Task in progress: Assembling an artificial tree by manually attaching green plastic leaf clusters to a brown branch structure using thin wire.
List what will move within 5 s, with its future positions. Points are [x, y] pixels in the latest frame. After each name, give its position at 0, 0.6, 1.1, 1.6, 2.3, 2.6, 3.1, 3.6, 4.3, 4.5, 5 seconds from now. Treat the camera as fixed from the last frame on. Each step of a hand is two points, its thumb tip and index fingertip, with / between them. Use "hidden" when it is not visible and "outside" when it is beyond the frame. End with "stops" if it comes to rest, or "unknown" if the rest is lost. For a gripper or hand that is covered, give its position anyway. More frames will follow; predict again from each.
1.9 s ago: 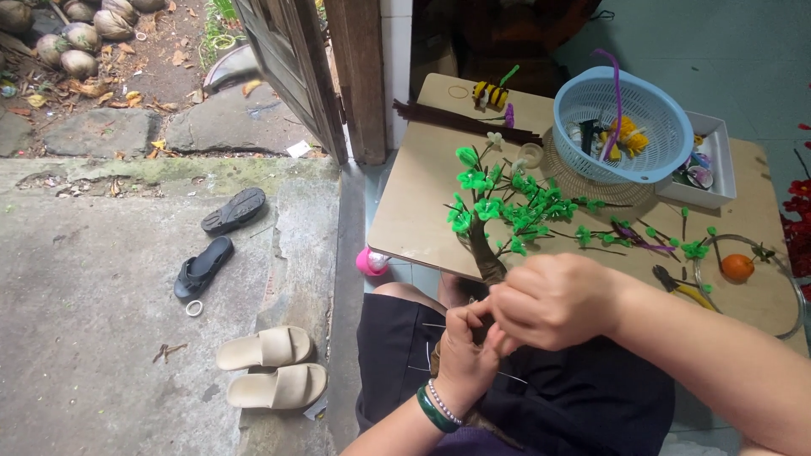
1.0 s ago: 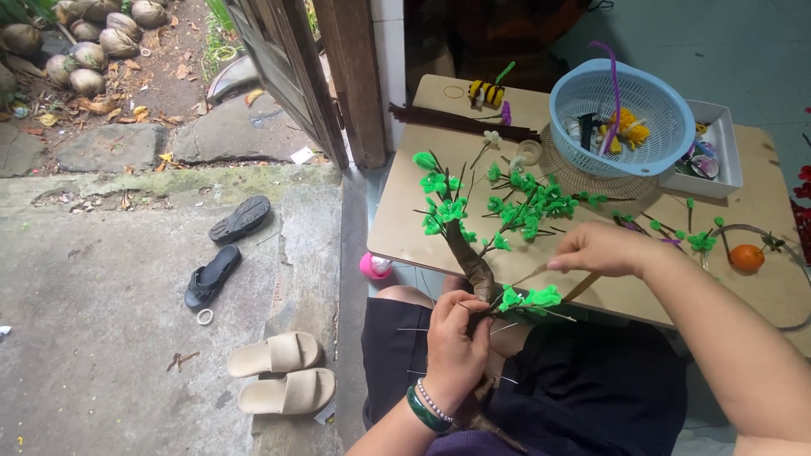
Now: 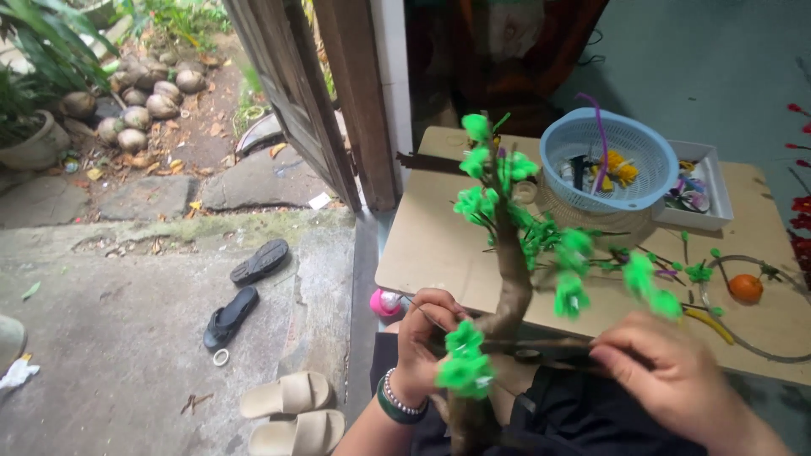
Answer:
artificial tree with brown trunk and green clusters: [507, 317] [518, 340] [510, 329] [542, 335] [417, 306] [414, 323] [424, 390] [460, 404] [486, 405] [486, 406] [488, 413]
roll of brown floral tape: [551, 352] [561, 385] [521, 395] [537, 411] [533, 420] [610, 432] [593, 424] [597, 422] [603, 420] [598, 422] [586, 425]
left hand: [472, 345]/[459, 330] [487, 335]/[480, 320] [498, 357]/[477, 314] [516, 333]/[513, 284] [412, 287]/[437, 270] [407, 304]/[455, 296] [424, 366]/[450, 337] [461, 386]/[480, 359] [472, 386]/[487, 365] [478, 388]/[493, 358] [482, 402]/[497, 378]
right hand: [597, 352]/[594, 354] [588, 411]/[584, 406] [544, 435]/[550, 431] outside/[555, 444] [646, 449]/[644, 446] [703, 369]/[686, 362] [568, 376]/[575, 391] [524, 374]/[510, 358] [512, 388]/[503, 379] [518, 395]/[505, 380] [503, 361]/[506, 363]

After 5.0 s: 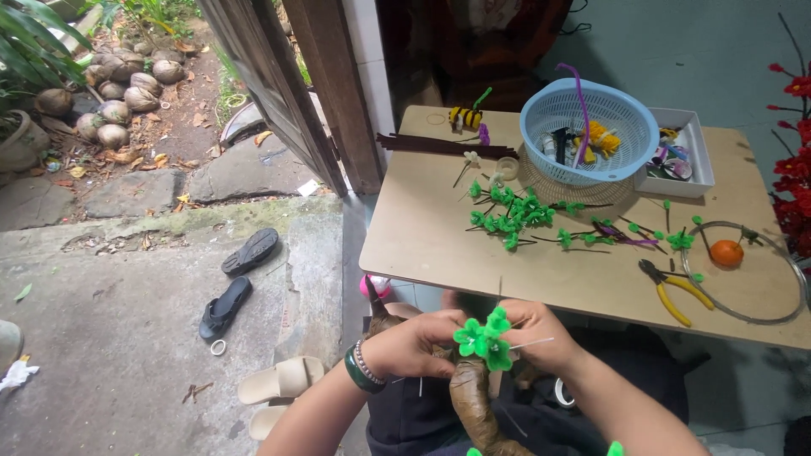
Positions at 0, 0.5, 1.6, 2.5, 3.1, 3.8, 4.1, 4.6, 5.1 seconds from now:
artificial tree with brown trunk and green clusters: [469, 386] [470, 382] [473, 389] [471, 395] [467, 397] [468, 395] [467, 400] [457, 403] [463, 395]
roll of brown floral tape: [564, 393] [561, 389] [561, 389] [555, 390] [555, 388] [547, 385] [555, 386] [560, 393] [559, 386]
left hand: [460, 376]/[475, 352] [461, 373]/[480, 346] [465, 382]/[477, 344] [464, 371]/[486, 350] [473, 364]/[482, 351] [474, 359]/[485, 353] [477, 367]/[480, 356] [476, 375]/[474, 356] [471, 363]/[482, 343]
right hand: [484, 335]/[487, 337] [503, 303]/[506, 304] [524, 344]/[528, 348] [481, 300]/[487, 300] [497, 301]/[502, 296] [538, 417]/[549, 397] outside/[523, 447] [532, 389]/[536, 389] [473, 287]/[480, 292]

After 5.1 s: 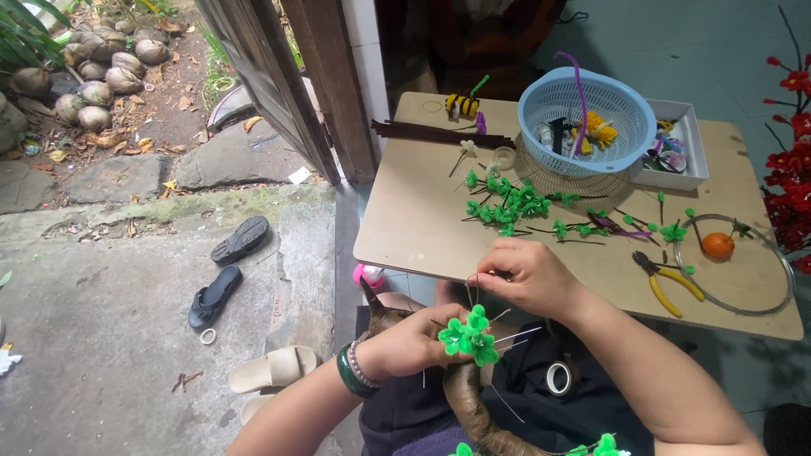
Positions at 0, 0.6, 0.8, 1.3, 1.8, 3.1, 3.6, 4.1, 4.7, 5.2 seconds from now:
artificial tree with brown trunk and green clusters: [463, 386] [462, 387] [461, 387] [457, 390] [445, 401] [458, 392] [456, 401] [453, 392] [437, 396] [456, 390]
left hand: [471, 355]/[481, 334] [473, 350]/[482, 349] [471, 348]/[479, 348] [467, 349]/[475, 354] [467, 370]/[467, 356] [461, 360]/[470, 348] [460, 372]/[473, 358] [460, 361]/[468, 352] [442, 356]/[457, 362] [467, 364]/[462, 344]
right hand: [474, 278]/[480, 282] [525, 309]/[522, 308] [549, 365]/[536, 359] [519, 423]/[510, 431] [515, 401]/[513, 410] [538, 351]/[534, 340] [534, 454]/[542, 437] [501, 421]/[506, 417] [485, 381]/[491, 383] [458, 272]/[460, 272]

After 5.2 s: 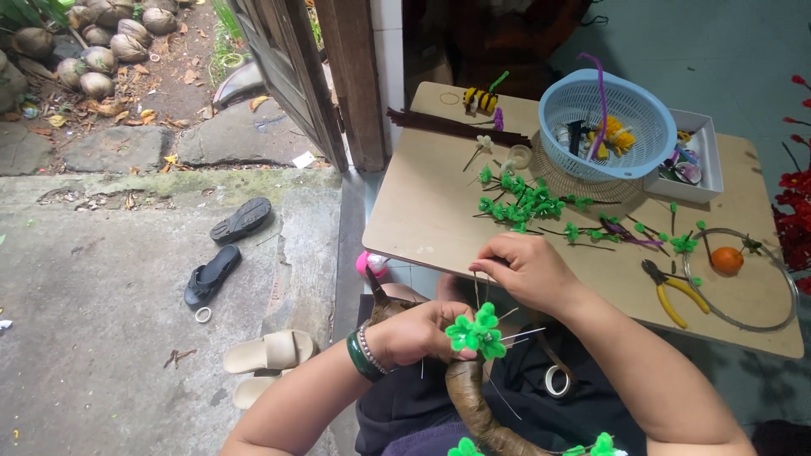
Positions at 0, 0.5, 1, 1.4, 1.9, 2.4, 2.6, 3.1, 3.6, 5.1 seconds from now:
artificial tree with brown trunk and green clusters: [464, 383] [462, 380] [458, 391] [463, 390] [461, 380] [460, 371] [460, 373] [457, 373] [437, 376] [459, 376]
yellow-handled pliers: [670, 286] [670, 286] [670, 286] [670, 286] [670, 286] [670, 286] [670, 286] [670, 286] [666, 276] [510, 340]
left hand: [477, 358]/[472, 337] [474, 358]/[471, 339] [470, 363]/[480, 340] [477, 361]/[499, 349] [470, 354]/[474, 322] [469, 343]/[480, 328] [471, 348]/[480, 326] [462, 343]/[467, 332] [472, 329]/[468, 329] [479, 311]/[477, 315]
right hand: [474, 265]/[475, 266] [499, 272]/[500, 273] [559, 441]/[544, 429] [517, 325]/[516, 331] [465, 256]/[464, 256] [537, 262]/[539, 256] [558, 327]/[554, 324] [774, 224]/[779, 216] [668, 297]/[681, 289] [504, 353]/[537, 353]

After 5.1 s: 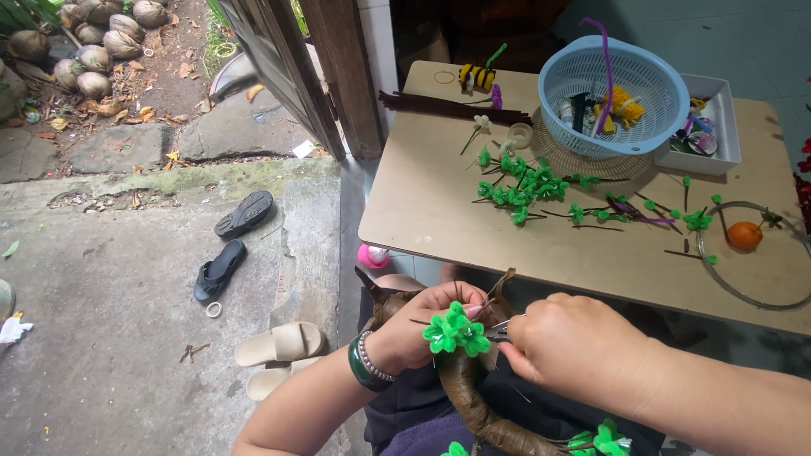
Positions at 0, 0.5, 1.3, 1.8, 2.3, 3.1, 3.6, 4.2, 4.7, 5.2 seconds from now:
artificial tree with brown trunk and green clusters: [456, 377] [451, 381] [457, 378] [463, 386] [470, 385] [472, 380] [473, 384] [478, 383] stops
yellow-handled pliers: [509, 337] [535, 294] [623, 232] stops
left hand: [476, 309]/[474, 313] [469, 298]/[469, 304] [456, 331]/[468, 305] [470, 341]/[467, 336] [473, 341]/[471, 337] [475, 337]/[471, 334] [477, 341]/[473, 338] [484, 344]/[479, 337] [484, 348]/[483, 336] [484, 348]/[491, 317]
right hand: [505, 349]/[539, 348] [535, 313]/[566, 309] [546, 293]/[548, 287] [487, 348]/[471, 325] [489, 358]/[478, 313] [492, 345]/[491, 296] [506, 342]/[489, 334] [498, 344]/[484, 310] [516, 370]/[507, 300] [520, 352]/[511, 352]

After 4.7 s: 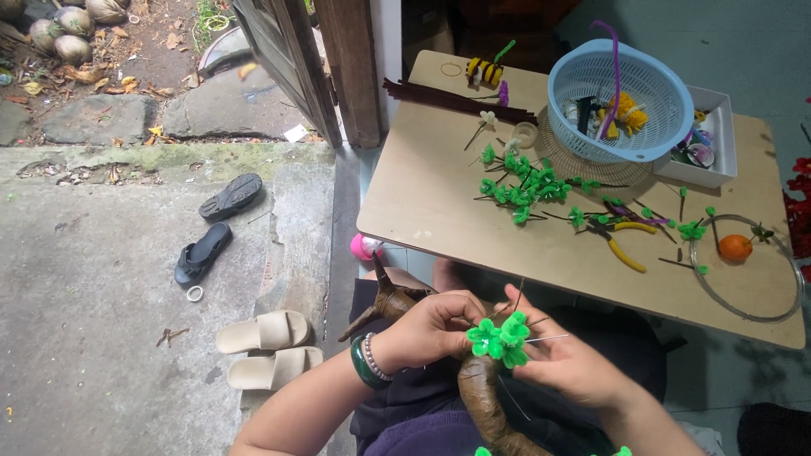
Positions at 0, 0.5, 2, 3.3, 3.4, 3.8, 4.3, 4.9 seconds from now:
artificial tree with brown trunk and green clusters: [476, 383] [478, 380] [465, 365] [430, 343] [427, 342] [426, 341] stops
left hand: [484, 343]/[483, 331] [484, 342]/[492, 312] [467, 299]/[470, 287] [480, 274]/[479, 260] [476, 259]/[471, 252] [475, 255]/[470, 247] [461, 235]/[454, 230] [434, 203]/[441, 196]
right hand: [513, 366]/[506, 296] [519, 349]/[510, 348] [489, 297]/[488, 291] [465, 281]/[466, 280] [467, 276]/[466, 275] [467, 273]/[460, 260] [464, 264]/[462, 269] [468, 257]/[465, 264]

